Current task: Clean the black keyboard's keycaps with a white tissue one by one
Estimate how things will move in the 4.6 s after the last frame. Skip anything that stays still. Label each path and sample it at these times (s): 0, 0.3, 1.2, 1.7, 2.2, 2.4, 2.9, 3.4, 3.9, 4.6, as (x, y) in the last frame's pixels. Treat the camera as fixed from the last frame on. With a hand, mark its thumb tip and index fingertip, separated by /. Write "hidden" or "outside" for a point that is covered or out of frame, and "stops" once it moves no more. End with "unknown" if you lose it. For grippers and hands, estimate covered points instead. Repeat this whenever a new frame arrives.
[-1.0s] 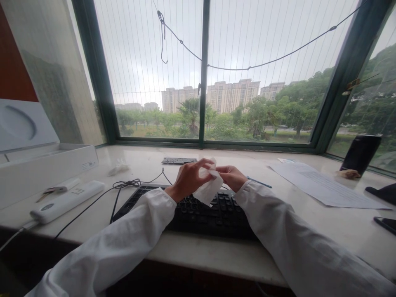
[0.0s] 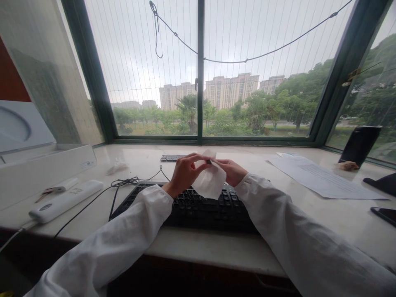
white tissue: (210, 179) (212, 179) (218, 177) (218, 177) (218, 177) (218, 177) (218, 177) (218, 177) (218, 177) (235, 173)
black keycap: (209, 162) (205, 160) (174, 203) (178, 205) hidden hidden hidden hidden hidden hidden
left hand: (211, 164)/(211, 159) (207, 163)/(206, 159) (171, 205)/(177, 199) (174, 209)/(180, 203) (176, 205)/(179, 195) (175, 207)/(176, 194) (175, 203)/(173, 188) (177, 206)/(172, 190) (172, 171)/(166, 168) (183, 159)/(183, 158)
right hand: (209, 160)/(207, 163) (211, 160)/(211, 163) (193, 191)/(193, 195) (192, 199)/(190, 202) (191, 199)/(191, 204) (191, 200)/(191, 204) (193, 193)/(193, 197) (220, 168)/(219, 170) (217, 181)/(217, 181) (217, 172)/(218, 173)

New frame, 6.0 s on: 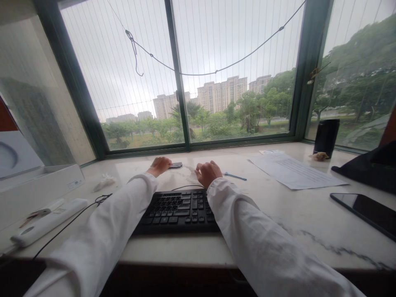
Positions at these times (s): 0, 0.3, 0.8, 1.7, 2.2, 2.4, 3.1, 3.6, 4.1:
white tissue: (192, 175) (190, 171) (180, 176) (180, 177) (180, 183) (180, 183) (182, 184) (186, 183) (189, 183)
black keycap: hidden (185, 161) (188, 171) (185, 166) stops
left hand: (173, 165)/(172, 166) (186, 161)/(185, 161) (189, 174)/(186, 166) (186, 170)/(181, 163) (190, 175)/(187, 165) (189, 174)/(186, 165) (186, 170)/(184, 164) stops
right hand: (196, 170)/(198, 171) (197, 167)/(198, 170) (188, 172)/(192, 169) (187, 170)/(185, 169) (185, 174)/(185, 175) (185, 172)/(186, 175) (185, 170)/(183, 171) stops

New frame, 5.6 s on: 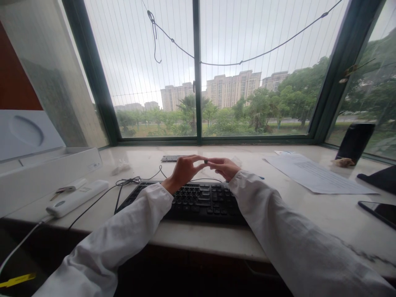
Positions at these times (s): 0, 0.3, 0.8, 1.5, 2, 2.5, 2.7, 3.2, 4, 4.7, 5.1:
black keycap: (205, 162) (197, 161) (168, 200) (169, 200) (168, 201) (170, 202) (170, 203) hidden hidden hidden hidden
left hand: (209, 165)/(208, 160) (199, 163)/(199, 159) (167, 203)/(170, 197) (168, 203)/(172, 198) (168, 204)/(173, 199) (169, 204)/(172, 200) (169, 205)/(172, 200) (168, 204)/(170, 199) (170, 178)/(167, 176) (178, 161)/(178, 160) (180, 160)/(179, 162)
right hand: (206, 163)/(204, 162) (207, 160)/(206, 162) (205, 165)/(205, 167) (205, 166)/(205, 167) (204, 166)/(205, 168) (205, 166)/(206, 168) (205, 166)/(206, 168) (207, 166)/(207, 168) (228, 163)/(228, 163) (224, 170)/(224, 168) (224, 171)/(225, 171)

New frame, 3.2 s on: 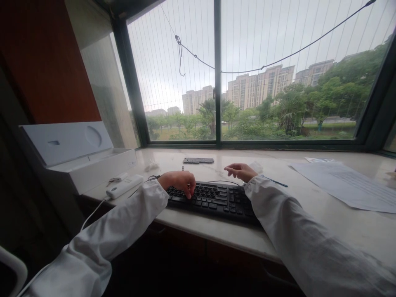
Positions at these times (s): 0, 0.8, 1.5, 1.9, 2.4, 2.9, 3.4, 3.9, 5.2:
white tissue: (256, 167) (256, 167) (248, 169) (247, 170) (243, 171) (204, 163) (198, 164) (206, 164) (203, 164)
black keycap: hidden hidden hidden hidden (211, 150) (223, 163) stops
left hand: (189, 199)/(191, 195) (191, 177)/(189, 175) (198, 163)/(198, 162) (200, 162)/(199, 164) (212, 152)/(212, 150) (226, 166)/(226, 156) (227, 170)/(226, 158) (226, 167)/(225, 158) (225, 163)/(224, 160)
right hand: (224, 169)/(225, 171) (246, 167)/(246, 167) (243, 175)/(243, 173) (243, 176)/(244, 175) (241, 170)/(240, 171) (225, 160)/(227, 162) (222, 166)/(231, 165) (227, 163)/(227, 161) (228, 160)/(228, 159)

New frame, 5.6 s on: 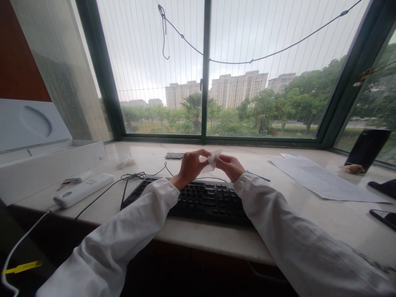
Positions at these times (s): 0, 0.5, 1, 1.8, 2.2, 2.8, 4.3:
white tissue: (213, 159) (213, 161) (217, 156) (214, 162) (221, 166) hidden hidden
black keycap: (210, 158) (209, 158) (212, 155) (211, 157) (211, 154) (211, 156) (179, 176)
left hand: (214, 159)/(211, 156) (215, 160)/(211, 157) (214, 158)/(212, 153) (214, 160)/(213, 157) (213, 157)/(212, 154) (213, 155)/(214, 163) (182, 177)/(181, 174)
right hand: (215, 158)/(211, 156) (214, 158)/(213, 157) (219, 152)/(217, 152) (216, 156)/(213, 157) (225, 152)/(225, 156) (214, 160)/(212, 156) (211, 162)/(209, 164)

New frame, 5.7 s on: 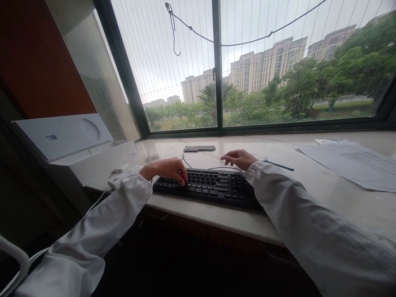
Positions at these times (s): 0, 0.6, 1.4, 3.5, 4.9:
white tissue: hidden hidden hidden (241, 162) (234, 150)
left hand: (185, 185)/(188, 182) (185, 184)/(188, 181) (185, 185)/(186, 183) (198, 150)/(197, 152) (233, 150)/(231, 150)
right hand: (221, 158)/(221, 161) (222, 158)/(221, 160) (221, 159)/(221, 162) (247, 157)/(249, 158) (232, 146)/(233, 147)

